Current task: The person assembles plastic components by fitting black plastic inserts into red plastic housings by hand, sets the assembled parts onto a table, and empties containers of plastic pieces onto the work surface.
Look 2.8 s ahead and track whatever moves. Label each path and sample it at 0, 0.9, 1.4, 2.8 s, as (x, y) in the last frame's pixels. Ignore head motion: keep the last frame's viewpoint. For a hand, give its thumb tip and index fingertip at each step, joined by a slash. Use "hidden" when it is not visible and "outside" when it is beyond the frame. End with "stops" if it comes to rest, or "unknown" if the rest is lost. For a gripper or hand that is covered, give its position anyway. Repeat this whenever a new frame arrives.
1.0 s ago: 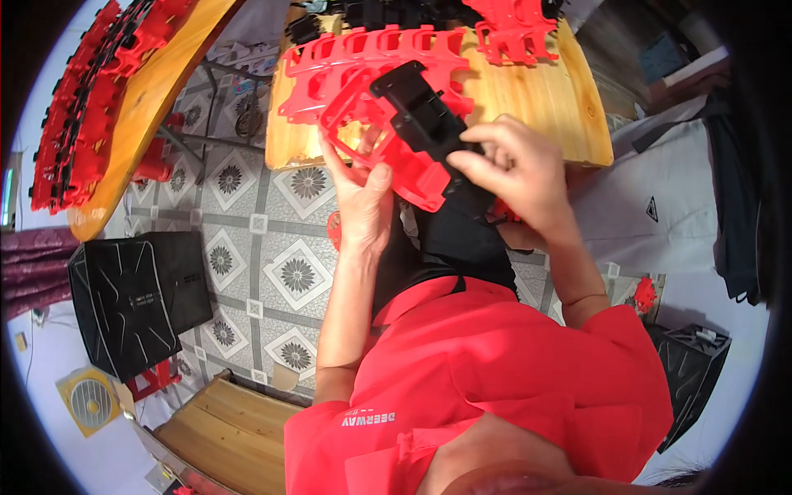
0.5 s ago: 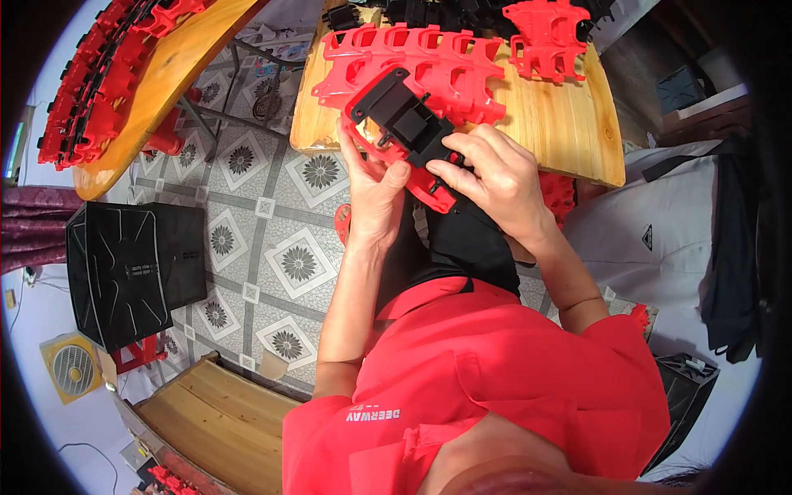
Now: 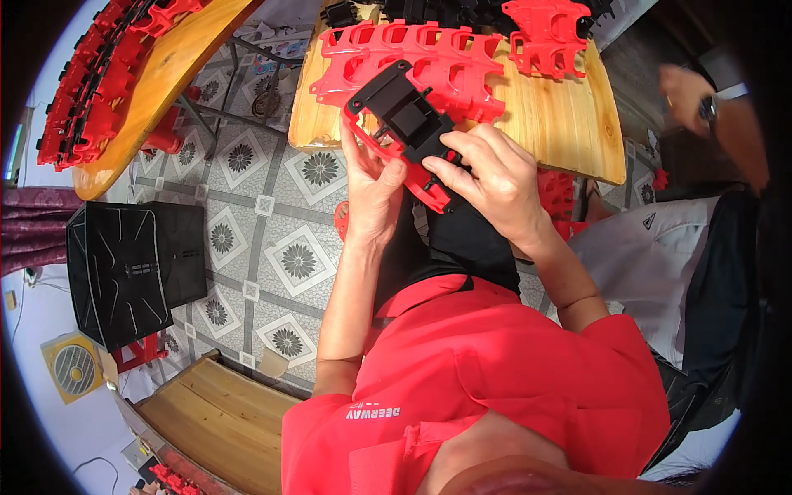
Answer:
red plastic housing: (394, 146) (286, 150) outside hidden
black plastic insert: (408, 120) (302, 142) outside hidden
red plastic housing: (547, 28) (547, 28) (547, 28) (591, 82)
left hand: (401, 159)/(351, 109) (287, 166)/(212, 162) outside (562, 87)/(557, 31)
right hand: (434, 164)/(452, 143) (346, 153)/(329, 112) (324, 221)/(309, 209) (606, 101)/(610, 92)

